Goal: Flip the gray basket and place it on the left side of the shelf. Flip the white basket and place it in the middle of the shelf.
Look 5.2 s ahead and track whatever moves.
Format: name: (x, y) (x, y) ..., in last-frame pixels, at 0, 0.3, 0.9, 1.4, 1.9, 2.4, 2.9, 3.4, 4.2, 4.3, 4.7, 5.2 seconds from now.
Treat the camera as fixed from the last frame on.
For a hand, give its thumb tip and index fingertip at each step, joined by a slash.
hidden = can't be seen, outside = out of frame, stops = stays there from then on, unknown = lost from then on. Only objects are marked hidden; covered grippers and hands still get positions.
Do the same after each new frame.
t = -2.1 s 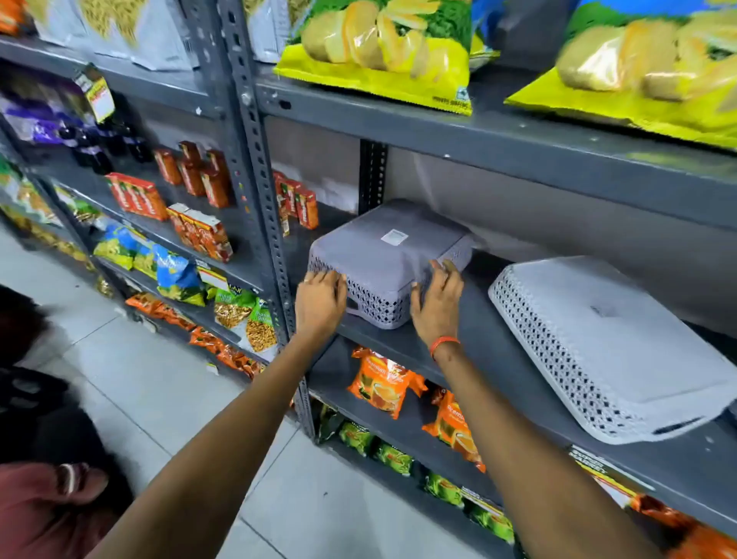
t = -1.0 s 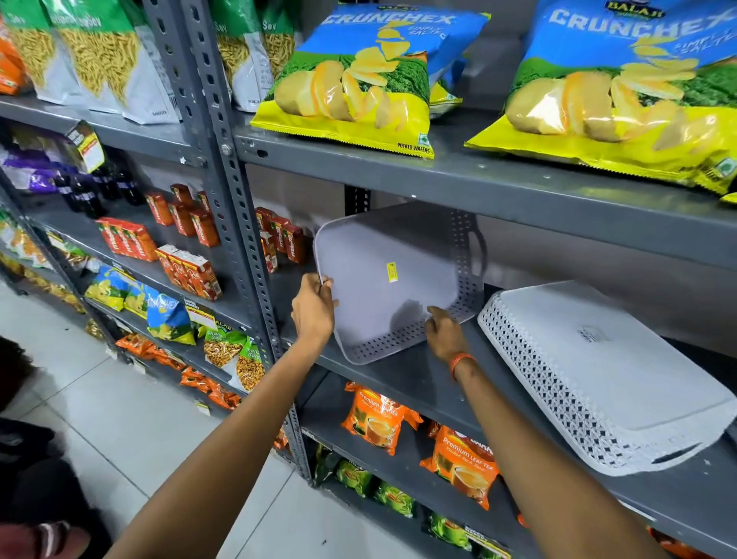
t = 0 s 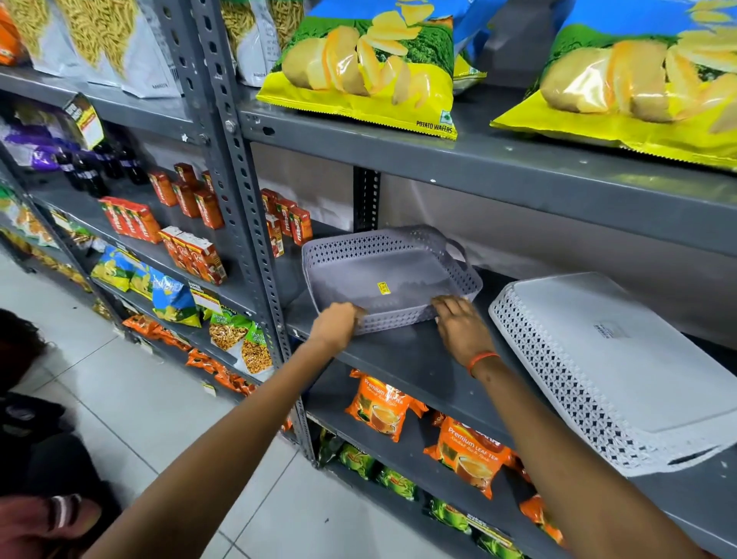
white plastic basket: (616, 364) (616, 364) (616, 364) (616, 364) (616, 364) (606, 363) (626, 321) (609, 331) (604, 352) (596, 353) (578, 359) (579, 359)
left hand: (342, 321)/(352, 319) (312, 307)/(323, 306) (305, 313)/(319, 296) (368, 311)/(375, 278) (631, 419)/(650, 384) (681, 488)/(702, 448) (712, 377)/(727, 341) (560, 349)/(586, 354) (536, 394)/(547, 399) (519, 384)/(525, 385) (492, 376)/(493, 368) (492, 378)/(490, 371)
right hand: (442, 322)/(435, 302) (430, 343)/(423, 327) (420, 361)/(409, 341) (481, 331)/(488, 304) outside outside outside (670, 410)/(655, 373) (655, 429)/(648, 411) (649, 433)/(639, 416) (613, 447)/(603, 425) (606, 440)/(599, 423)

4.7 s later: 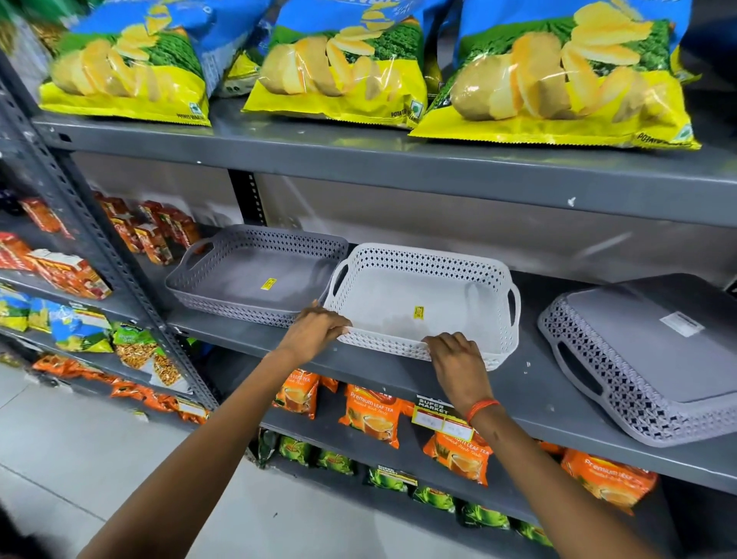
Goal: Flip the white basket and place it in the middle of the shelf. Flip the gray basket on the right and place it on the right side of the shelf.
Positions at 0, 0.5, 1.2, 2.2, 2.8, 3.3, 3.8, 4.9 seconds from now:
gray plastic basket: (663, 353) (663, 353) (663, 353) (635, 352) (648, 312) (607, 322) (626, 333) (647, 349)
left hand: (342, 330)/(347, 324) (343, 331)/(344, 327) (346, 336)/(345, 328) (577, 395)/(581, 384) (639, 309)/(637, 320) (587, 338)/(557, 327) (571, 382)/(566, 377) (424, 295)/(415, 275)
right hand: (442, 368)/(431, 351) (434, 363)/(426, 350) (429, 357)/(423, 348) (729, 406)/outside (691, 386)/(690, 353) (671, 362)/(665, 378) (622, 374)/(621, 390) (532, 334)/(541, 337)

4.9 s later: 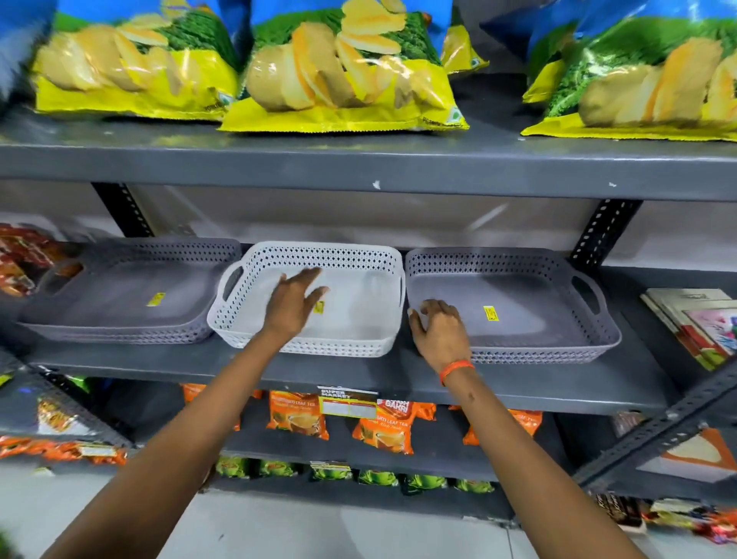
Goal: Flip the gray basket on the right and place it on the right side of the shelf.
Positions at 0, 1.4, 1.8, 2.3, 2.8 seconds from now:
gray plastic basket: (507, 305) (481, 312) stops
left hand: (310, 287)/(301, 269) (223, 278)/(219, 291) (212, 291)/(207, 308) stops
right hand: (410, 308)/(421, 310) (400, 285)/(403, 295) (399, 304)/(402, 309) stops

